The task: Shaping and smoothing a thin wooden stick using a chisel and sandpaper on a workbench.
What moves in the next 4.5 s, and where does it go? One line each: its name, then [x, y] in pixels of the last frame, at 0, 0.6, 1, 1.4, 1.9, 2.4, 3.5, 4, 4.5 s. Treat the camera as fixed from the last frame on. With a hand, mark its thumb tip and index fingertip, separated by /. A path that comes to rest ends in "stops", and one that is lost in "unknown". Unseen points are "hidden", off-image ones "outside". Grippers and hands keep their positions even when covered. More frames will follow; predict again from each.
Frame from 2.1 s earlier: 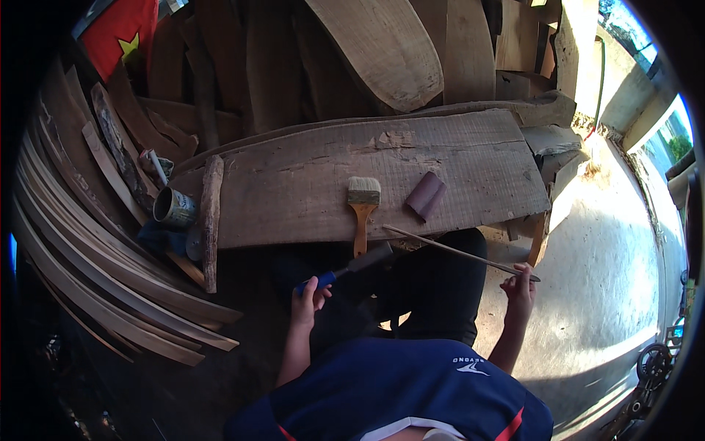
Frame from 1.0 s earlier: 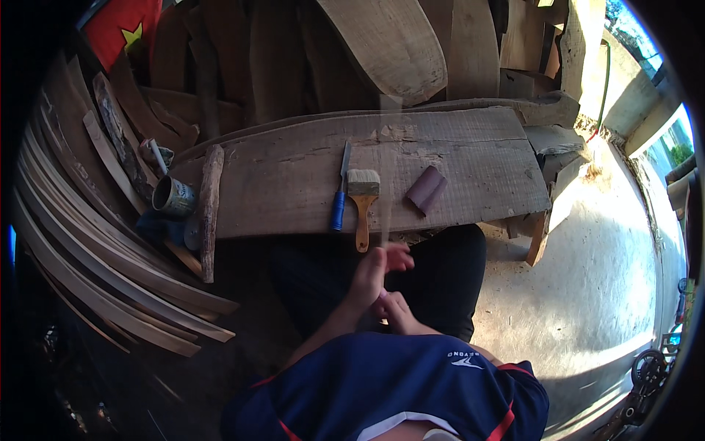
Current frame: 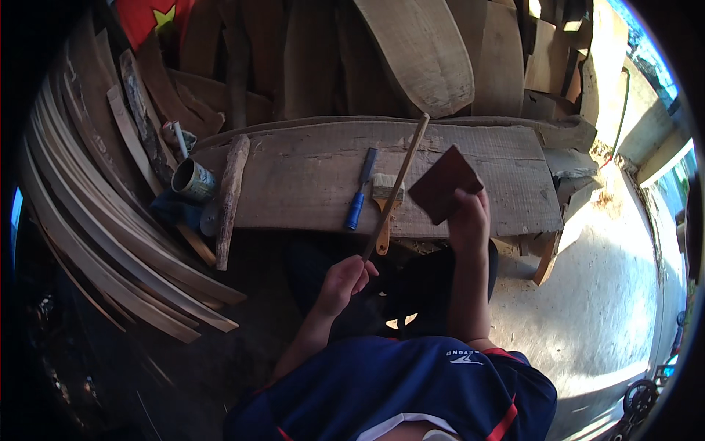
thin wooden stick: [393, 196] [441, 223] [459, 220] [441, 228] [478, 215] [491, 227] [469, 258] [481, 237] [470, 246]
curled maroon sandpaper: [445, 185] [391, 232] [422, 237] [475, 233] [455, 232] [511, 219] [510, 241] [485, 237] [518, 234]
left hand: [360, 261]/[374, 274] [384, 246]/[384, 244] [387, 246]/[385, 244] [378, 243]/[376, 245] [401, 237]/[393, 242] [419, 279]/[406, 283] [428, 276]/[414, 281] [430, 269]/[414, 275] [409, 267]/[398, 271]
right hand: [455, 194]/[454, 178] [480, 260]/[409, 200] [477, 250]/[422, 218] [518, 235]/[468, 224] [508, 246]/[466, 228] [507, 215]/[511, 223] [484, 227]/[499, 251] [464, 229]/[485, 248] [493, 225]/[513, 248]

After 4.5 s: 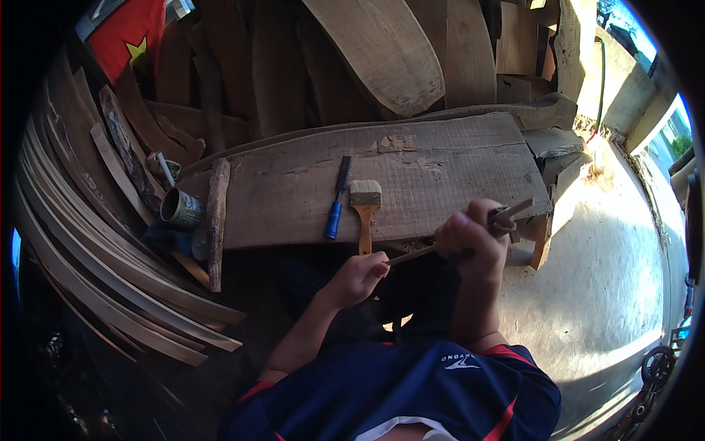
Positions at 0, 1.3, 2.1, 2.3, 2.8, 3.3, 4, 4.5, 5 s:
thin wooden stick: [452, 241] [521, 128] [436, 207] [446, 198] [429, 245] [429, 252] [449, 214] [448, 223] [414, 241]
curled maroon sandpaper: [489, 225] [476, 161] [407, 247] [419, 243] [478, 218] [507, 219] [420, 241] [440, 234] [477, 228]
left hand: [391, 270]/[383, 275] [372, 272]/[387, 281] [382, 259]/[383, 271] [388, 266]/[381, 283] [378, 275]/[369, 286] [357, 281]/[345, 291] [379, 271]/[365, 281] [365, 262]/[353, 272] [346, 261]/[333, 272]
right hand: [462, 219]/[488, 240] [447, 137]/[458, 168] [411, 206]/[423, 227] [424, 202]/[437, 221] [478, 186]/[487, 206] [512, 186]/[512, 207] [421, 214]/[433, 233] [445, 202]/[454, 224] [485, 193]/[491, 218]

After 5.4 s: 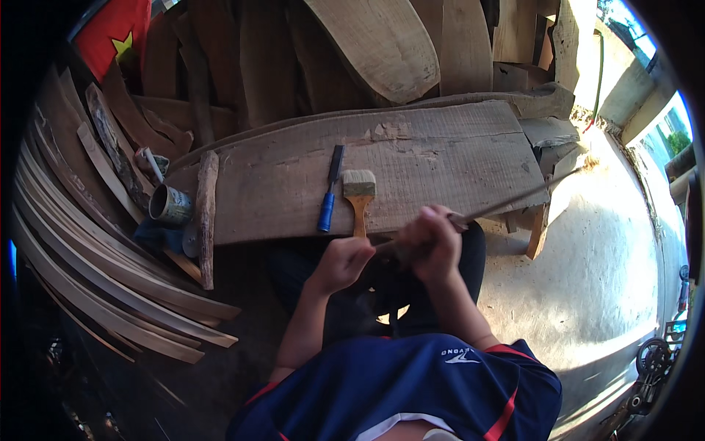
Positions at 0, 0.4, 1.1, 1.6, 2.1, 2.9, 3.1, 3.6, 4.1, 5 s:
thin wooden stick: [468, 218] [406, 233] [458, 235] [478, 238] [413, 247] [410, 234] [482, 212] [403, 230] [475, 213] [422, 215]
curled maroon sandpaper: [427, 236] [500, 224] [448, 245] [459, 249] [517, 238] [505, 225] [433, 234] [501, 220] [440, 229] [486, 220]
left hand: [369, 249]/[356, 259] [322, 238]/[314, 252] [368, 256]/[361, 264] [375, 265]/[366, 271] [330, 253]/[324, 264] [325, 240]/[321, 254] [362, 239]/[357, 250] [313, 234]/[312, 250] [350, 231]/[347, 243] [319, 221]/[322, 237]
right hand: [436, 206]/[445, 231] [533, 205]/[527, 228] [463, 218]/[465, 243] [444, 230]/[454, 252] [531, 215]/[523, 238] [521, 205]/[517, 226] [465, 211]/[465, 235] [520, 198]/[514, 219] [477, 202]/[474, 224] [510, 194]/[502, 219]

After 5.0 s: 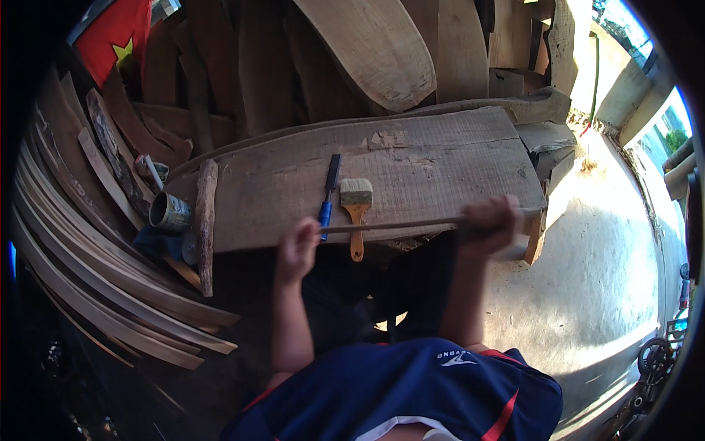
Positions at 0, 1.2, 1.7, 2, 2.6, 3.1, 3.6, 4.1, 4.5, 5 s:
thin wooden stick: [419, 223] [406, 226] [447, 220] [439, 211] [355, 185] [334, 190] [348, 200] [365, 219] [382, 205] [364, 220]
curled maroon sandpaper: [481, 226] [501, 222] [449, 228] [438, 220] [462, 159] [459, 168] stops
wooden-handled paintbrush: [356, 208] [356, 208] [356, 208] [356, 208] [356, 208] [356, 208] [357, 228] [466, 161] [374, 241] [384, 227]
left hand: [317, 229]/[320, 245] [340, 229]/[337, 244] [339, 226]/[339, 242] [350, 231]/[348, 246] [292, 244]/[301, 261] [286, 264]/[295, 274] [309, 256]/[317, 269] [312, 272]/[317, 283] [322, 266]/[329, 278] [320, 266]/[322, 261]
right hand: [506, 200]/[499, 225] [488, 202]/[484, 224] [474, 196]/[472, 216] [457, 191]/[458, 214] [447, 166]/[469, 152] [367, 246]/[352, 235] [416, 221]/[408, 209] [481, 171]/[480, 162] [432, 206]/[423, 202] [447, 207]/[439, 200]

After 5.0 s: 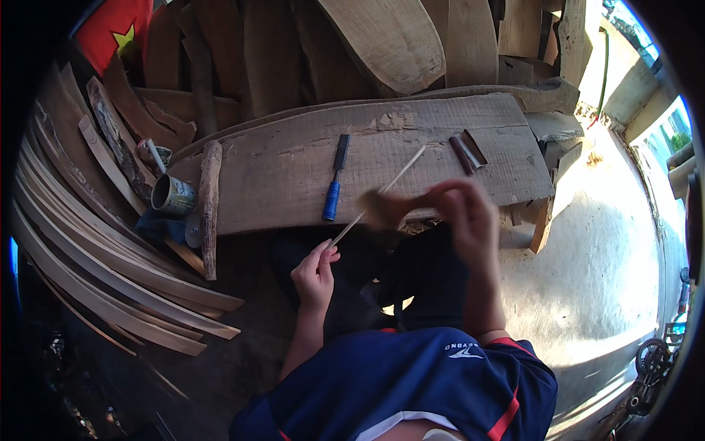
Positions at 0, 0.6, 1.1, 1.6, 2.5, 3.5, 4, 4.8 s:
thin wooden stick: [374, 202] [347, 191] [331, 205] [283, 198] [328, 187] [312, 165] [342, 154] [257, 189]
blue-handled chisel: [336, 178] [336, 178] [336, 178] [336, 178] [336, 178] [336, 178] [335, 178] [287, 220]
wooden-handled paintbrush: [399, 207] [441, 177] [406, 182] [406, 182] [406, 182] [406, 182] [396, 180] [515, 205]
left hand: [328, 248]/[330, 242] [291, 257]/[297, 246] [328, 298]/[333, 281] [369, 296]/[377, 298] [353, 275]/[359, 291] [328, 247]/[328, 250] [335, 206]/[325, 215] [276, 252]/[286, 256]
right hand: [461, 189]/[453, 182] [491, 178]/[487, 171] [458, 230]/[452, 218] [505, 260]/[497, 252] [450, 222]/[441, 221] [435, 215]/[448, 205] [425, 178]/[422, 173] [526, 186]/[525, 188]

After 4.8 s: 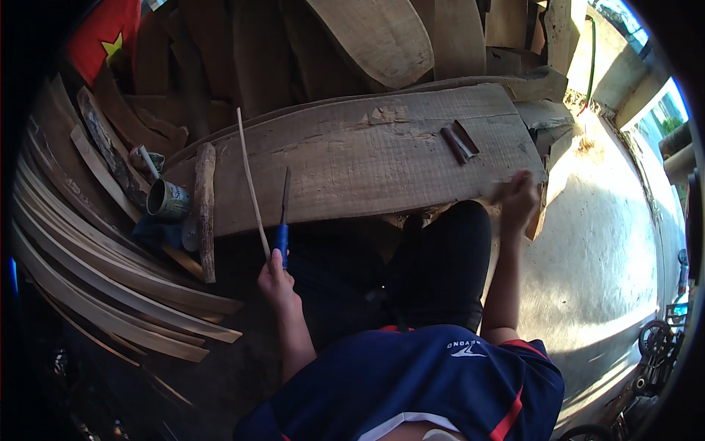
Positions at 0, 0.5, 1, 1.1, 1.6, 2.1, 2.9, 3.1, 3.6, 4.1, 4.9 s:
thin wooden stick: [251, 190] [260, 181] [276, 180] [282, 173] [288, 181] [293, 177] [324, 186] [326, 184] [349, 176] [330, 200] [383, 233]
blue-handled chisel: [283, 218] [300, 216] [309, 217] [316, 212] [324, 220] [323, 215] [337, 206] [342, 205] [356, 203] [365, 203] [402, 183]
curled maroon sandpaper: [459, 141] [459, 141] [472, 143] [475, 140] [502, 132] stops
wooden-handled paintbrush: [508, 191] [350, 180] [507, 166] [535, 164] [545, 147] [513, 150] [464, 163] stops
left hand: [273, 251]/[284, 255] [281, 253]/[293, 255] [291, 250]/[301, 255] [296, 246]/[306, 250] [301, 252]/[311, 258] [300, 247]/[312, 252] [334, 240]/[337, 252] [342, 239]/[341, 245] [338, 246]/[349, 247] [330, 276]/[342, 289] [377, 304]/[382, 319]
right hand: [517, 171]/[516, 174] [372, 164]/[367, 166] [530, 148]/[526, 151] [546, 142]/[544, 146] [549, 139]/[549, 140] [538, 133]/[532, 134] [494, 195]/[494, 194] [480, 213]/[480, 210] [365, 231]/[360, 234] [380, 231]/[376, 230] [442, 194]/[439, 187]

